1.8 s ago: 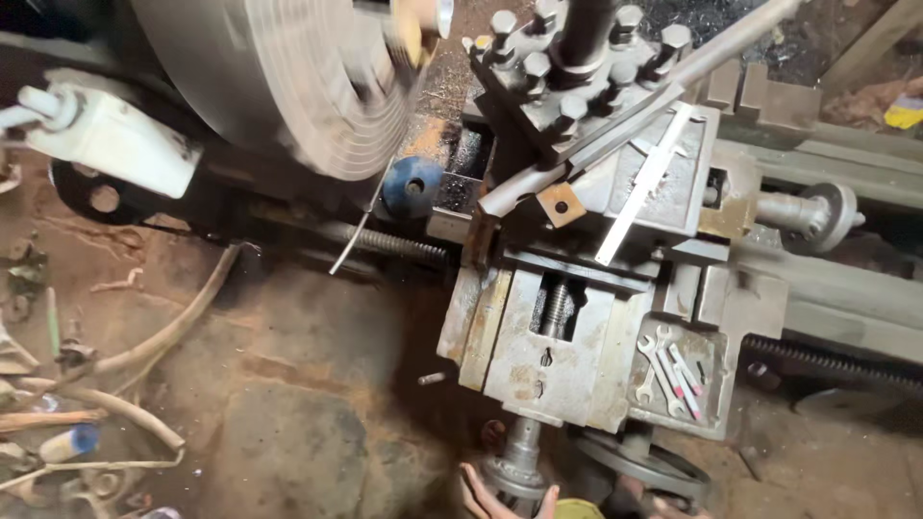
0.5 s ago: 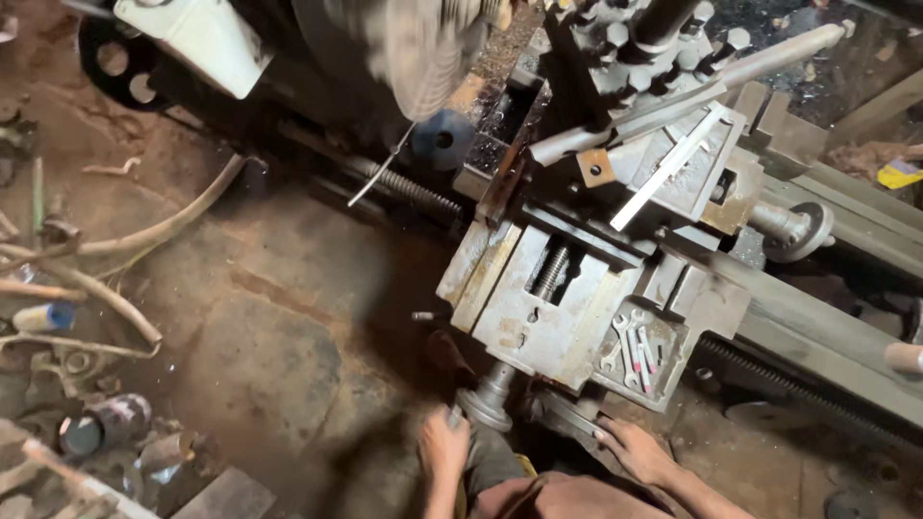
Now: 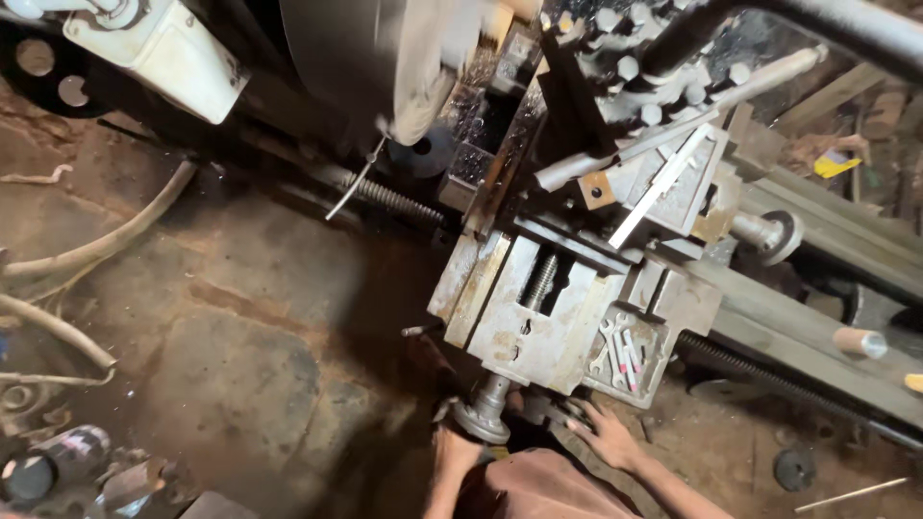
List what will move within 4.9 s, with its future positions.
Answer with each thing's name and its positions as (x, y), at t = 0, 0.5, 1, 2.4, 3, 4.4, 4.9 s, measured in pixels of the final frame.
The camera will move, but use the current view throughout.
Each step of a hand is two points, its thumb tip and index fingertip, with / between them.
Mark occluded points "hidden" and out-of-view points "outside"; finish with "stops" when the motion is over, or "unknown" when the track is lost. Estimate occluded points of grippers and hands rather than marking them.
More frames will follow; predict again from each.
left hand: (497, 414)/(470, 394) (527, 423)/(458, 390) (523, 414)/(452, 392) (495, 421)/(460, 423) (480, 401)/(437, 389) (487, 401)/(454, 379) (517, 411)/(488, 417)
right hand: (544, 411)/(557, 384) (551, 424)/(551, 399) (522, 410)/(546, 400) (519, 412)/(533, 394) (540, 428)/(548, 397) (539, 427)/(547, 392) (537, 426)/(546, 389)

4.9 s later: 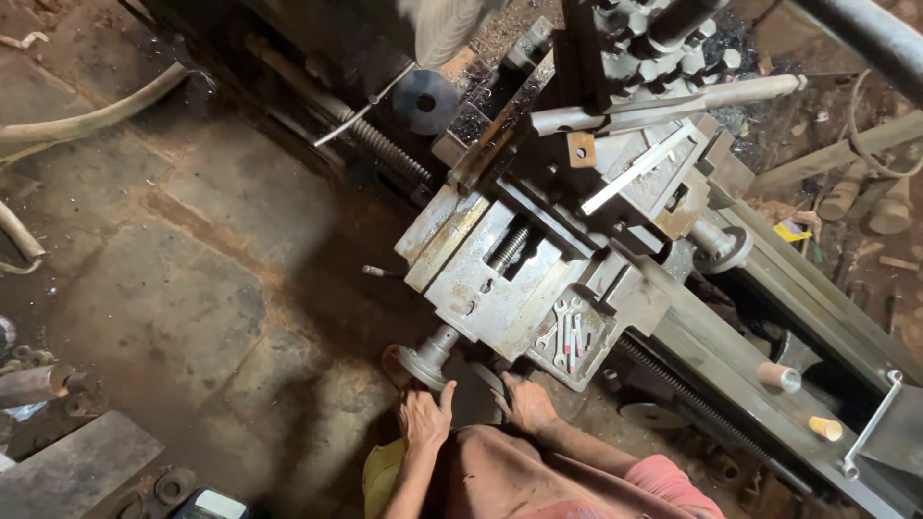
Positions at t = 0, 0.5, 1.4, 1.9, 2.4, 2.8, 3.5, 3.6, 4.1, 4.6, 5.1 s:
left hand: (458, 370)/(428, 373) (402, 331)/(438, 396) (414, 352)/(405, 324) (459, 374)/(435, 382) (414, 349)/(432, 393) (405, 330)/(404, 347) (400, 353)/(405, 374) (425, 364)/(427, 383) (431, 387)/(415, 379) (410, 378)/(400, 378) (424, 353)/(430, 334)

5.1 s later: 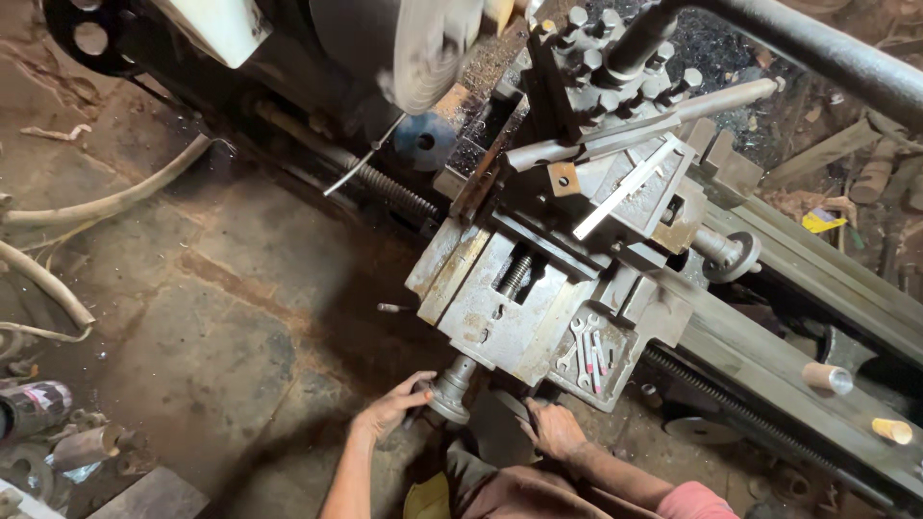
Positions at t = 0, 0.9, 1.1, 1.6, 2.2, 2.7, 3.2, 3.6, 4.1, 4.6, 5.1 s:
left hand: (443, 386)/(449, 366) (455, 408)/(417, 368) (458, 405)/(433, 355) (481, 407)/(406, 376) (430, 381)/(423, 371) (473, 413)/(454, 420) (441, 388)/(426, 383) (483, 421)/(453, 417) (470, 389)/(455, 404) (451, 405)/(437, 406) (453, 423)/(418, 386)

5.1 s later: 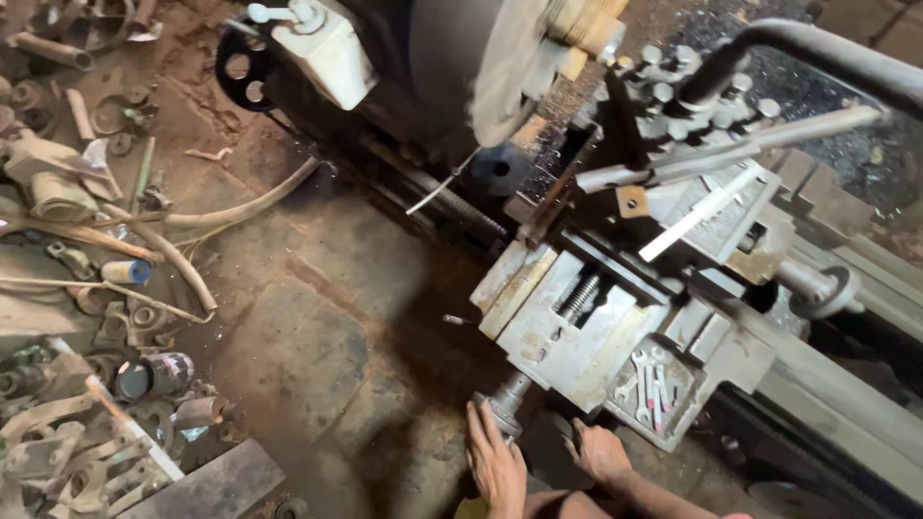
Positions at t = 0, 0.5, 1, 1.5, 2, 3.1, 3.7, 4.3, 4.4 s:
left hand: (505, 436)/(474, 394) (485, 415)/(485, 369) (512, 402)/(486, 379) (525, 416)/(504, 434) (474, 374)/(518, 430) (497, 396)/(485, 376) (508, 407)/(512, 432) (487, 367)/(471, 380) (510, 389)/(494, 395)

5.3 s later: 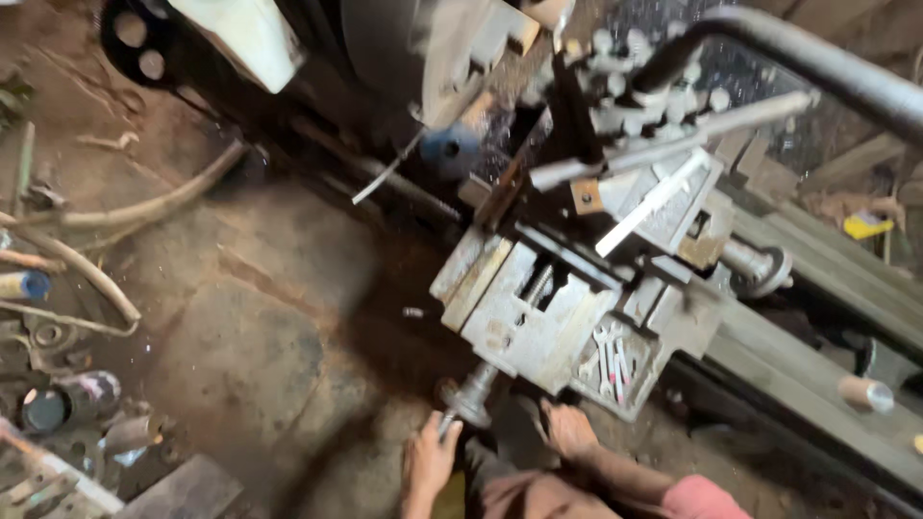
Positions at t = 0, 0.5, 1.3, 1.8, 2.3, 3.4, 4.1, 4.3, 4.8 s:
left hand: (467, 417)/(447, 401) (472, 418)/(460, 426) (467, 404)/(436, 392) (485, 409)/(455, 367) (496, 414)/(459, 388) (495, 417)/(456, 388) (458, 379)/(468, 388) (459, 382)/(472, 375) (494, 429)/(452, 391)

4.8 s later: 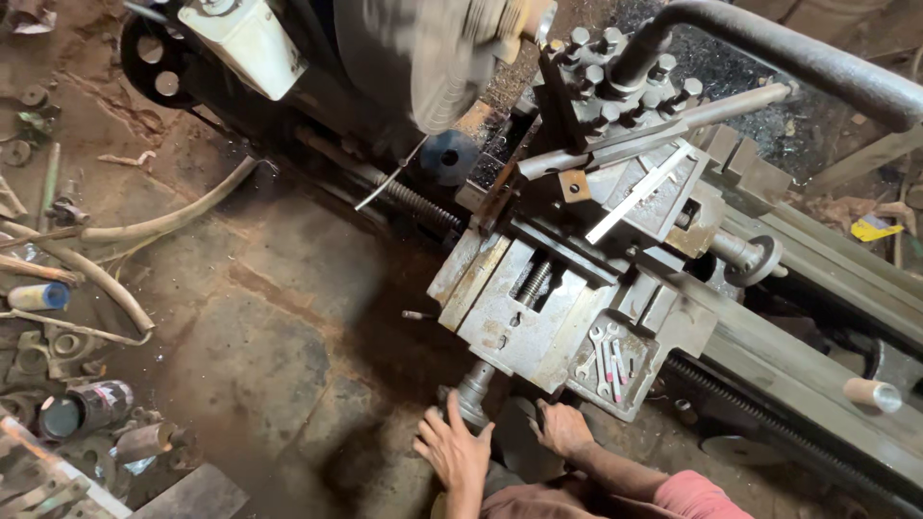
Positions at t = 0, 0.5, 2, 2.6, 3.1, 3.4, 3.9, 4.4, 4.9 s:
left hand: (493, 430)/(451, 391) (482, 415)/(464, 416) (462, 415)/(444, 398) (443, 406)/(430, 373) (472, 394)/(449, 381) (501, 404)/(448, 390) (472, 392)/(482, 423) (439, 366)/(469, 421) (445, 409)/(435, 369)
right hand: (517, 413)/(532, 394) (517, 413)/(531, 390) (503, 402)/(520, 388) (504, 403)/(522, 388) (502, 400)/(520, 388) (501, 396)/(518, 381) (502, 401)/(521, 385) stops

